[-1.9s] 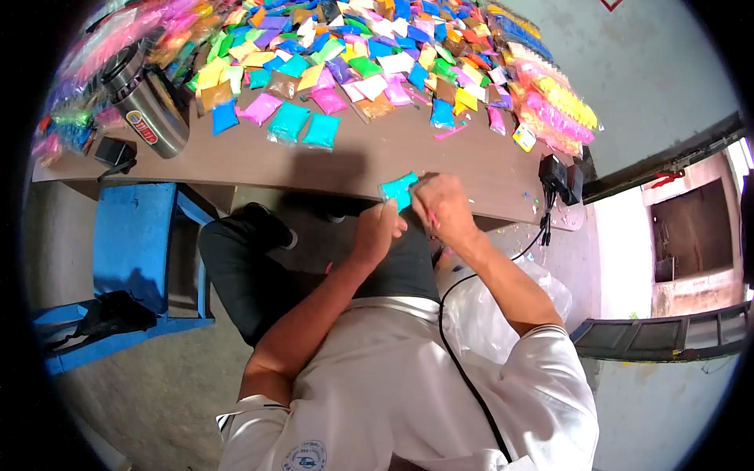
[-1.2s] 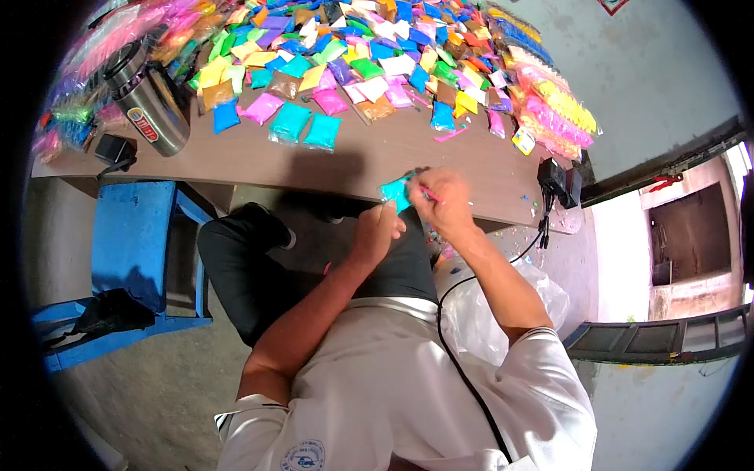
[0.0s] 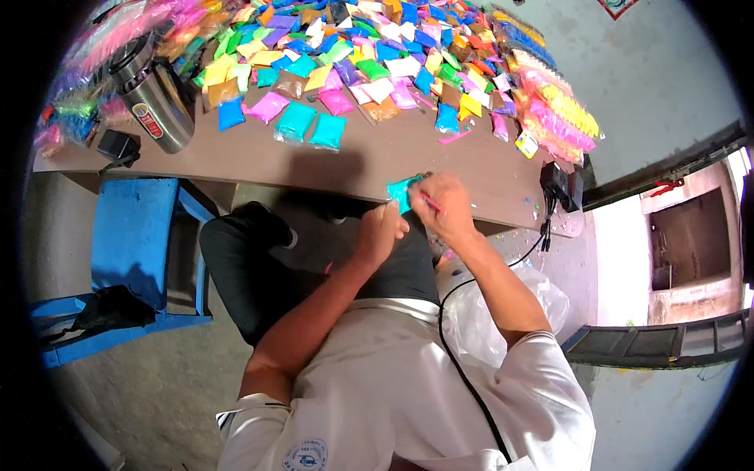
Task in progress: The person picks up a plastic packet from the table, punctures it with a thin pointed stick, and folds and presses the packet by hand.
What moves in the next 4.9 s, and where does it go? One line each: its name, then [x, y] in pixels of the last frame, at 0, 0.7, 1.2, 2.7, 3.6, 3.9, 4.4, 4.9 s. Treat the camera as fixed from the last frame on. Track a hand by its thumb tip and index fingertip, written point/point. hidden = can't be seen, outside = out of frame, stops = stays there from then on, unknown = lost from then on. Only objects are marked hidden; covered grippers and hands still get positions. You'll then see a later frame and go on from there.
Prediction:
thin pink pointed stick: [429, 200] [428, 222] [428, 197] [431, 195] [426, 203] [424, 196] [457, 188] [436, 221]
right hand: [418, 189]/[424, 194] [412, 211]/[420, 212] [419, 197]/[422, 197] [414, 202]/[420, 203] [415, 203]/[418, 201] [408, 196]/[412, 194] [443, 184]/[445, 183] [426, 197]/[429, 193]

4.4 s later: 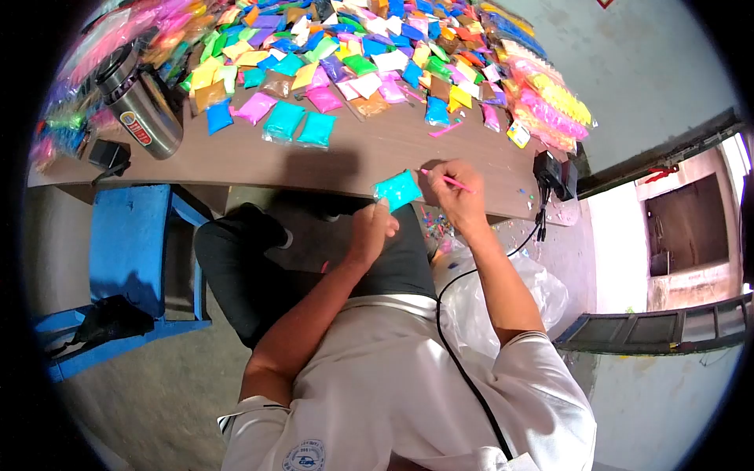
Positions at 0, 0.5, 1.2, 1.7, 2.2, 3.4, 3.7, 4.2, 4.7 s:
thin pink pointed stick: [449, 180] [428, 215] [430, 199] [429, 199] [428, 190] [418, 183] [415, 199] [426, 173] [414, 187]
right hand: [434, 177]/[436, 176] [418, 191]/[420, 187] [416, 189]/[420, 184] [418, 191]/[421, 187] [415, 182]/[420, 181] [408, 175]/[410, 174] [406, 191]/[412, 190] [416, 170]/[418, 169] [407, 180]/[409, 177]

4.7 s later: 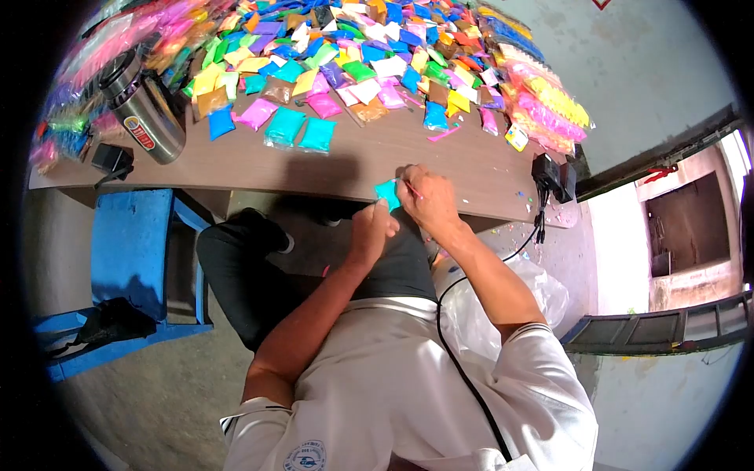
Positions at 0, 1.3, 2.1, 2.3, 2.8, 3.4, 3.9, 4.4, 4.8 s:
thin pink pointed stick: [413, 191] [418, 180] [424, 180] [417, 179] [441, 174] [427, 205] [440, 185] [417, 209] [411, 209]
right hand: [406, 184]/[408, 181] [406, 173]/[408, 172] [414, 173]/[415, 174] [406, 179]/[409, 179] [432, 174]/[432, 173] [417, 192]/[421, 191] [431, 178]/[433, 177] [406, 196]/[410, 196] [403, 198]/[408, 197]

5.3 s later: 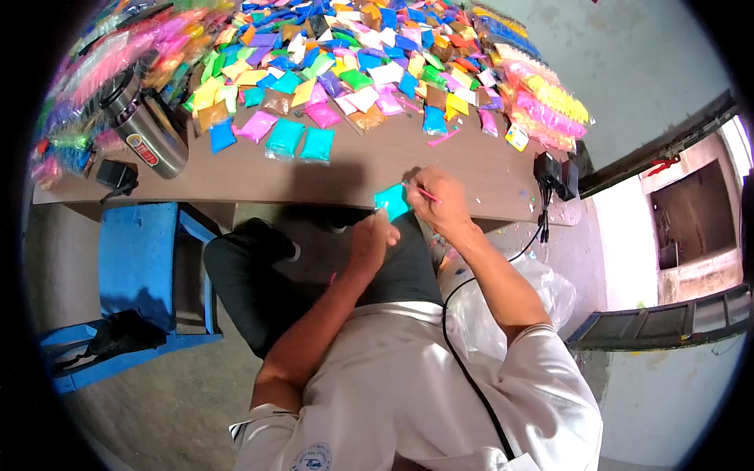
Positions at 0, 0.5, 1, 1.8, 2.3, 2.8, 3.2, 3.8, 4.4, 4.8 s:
thin pink pointed stick: [424, 193] [412, 210] [424, 194] [433, 232] [440, 223] [437, 204] [422, 217] [424, 219] [424, 220] [429, 208]
right hand: [412, 188]/[419, 188] [402, 205]/[406, 206] [401, 201]/[405, 202] [418, 224]/[419, 223] [423, 214]/[425, 212] [425, 196]/[429, 194] [413, 203]/[417, 202] [408, 211]/[411, 211] [409, 216]/[413, 215] [415, 205]/[418, 205]

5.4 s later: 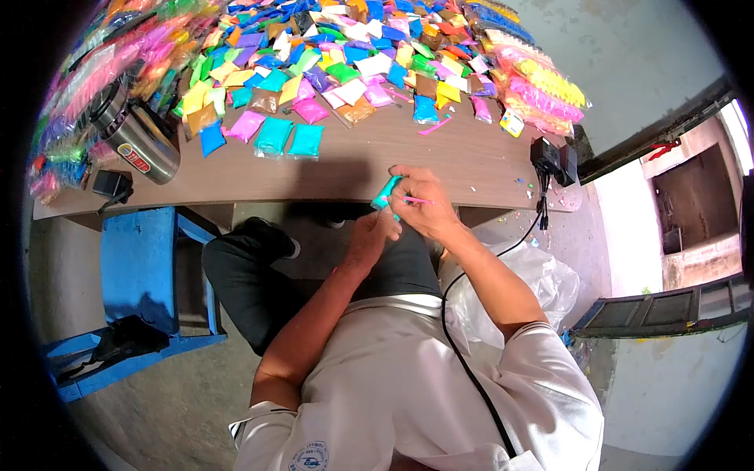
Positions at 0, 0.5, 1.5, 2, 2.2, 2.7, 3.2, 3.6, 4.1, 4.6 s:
teal plastic packet: [386, 193] [388, 189] [384, 192] [386, 194] [391, 197] [391, 204] [423, 209] [402, 231] [398, 234] [404, 244]
thin pink pointed stick: [413, 199] [415, 198] [408, 197] [412, 186] [454, 158] [451, 143] stops
left hand: [389, 209]/[396, 231] [388, 204]/[394, 225] [385, 200]/[391, 224] [384, 201]/[391, 227] [381, 204]/[388, 230] [382, 211]/[389, 236] [403, 236]/[403, 260] [377, 225]/[390, 242] [389, 236]/[398, 249] [399, 247]/[399, 254]
right hand: [399, 197]/[401, 197] [401, 192]/[405, 191] [395, 187]/[400, 188] [398, 180]/[399, 180] [440, 156]/[442, 160] [459, 157]/[458, 171] [432, 204]/[417, 205] [403, 236]/[385, 226] [397, 239]/[385, 239] [419, 236]/[413, 238]

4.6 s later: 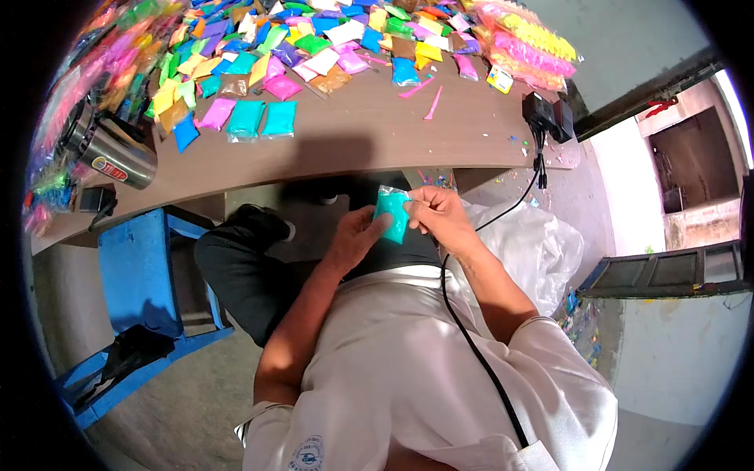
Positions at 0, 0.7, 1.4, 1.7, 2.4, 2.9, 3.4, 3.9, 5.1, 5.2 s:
teal plastic packet: [392, 214] [392, 220] [393, 223] [396, 215] [380, 212] [379, 207] [380, 208] stops
left hand: [387, 218]/[389, 225] [395, 226]/[395, 225] [398, 230]/[393, 228] [375, 216]/[385, 225] [362, 206]/[381, 215] [363, 202]/[378, 213] [362, 202]/[379, 215] [366, 204]/[379, 220] [370, 208]/[379, 225] [372, 209]/[380, 225]
right hand: [407, 204]/[402, 207] [406, 207]/[401, 195] [409, 211]/[411, 207] [420, 204]/[419, 198] [407, 208]/[405, 199] [405, 208]/[394, 214] [404, 204]/[395, 214] [404, 207]/[395, 214] [408, 208]/[403, 210] [408, 207]/[403, 211]

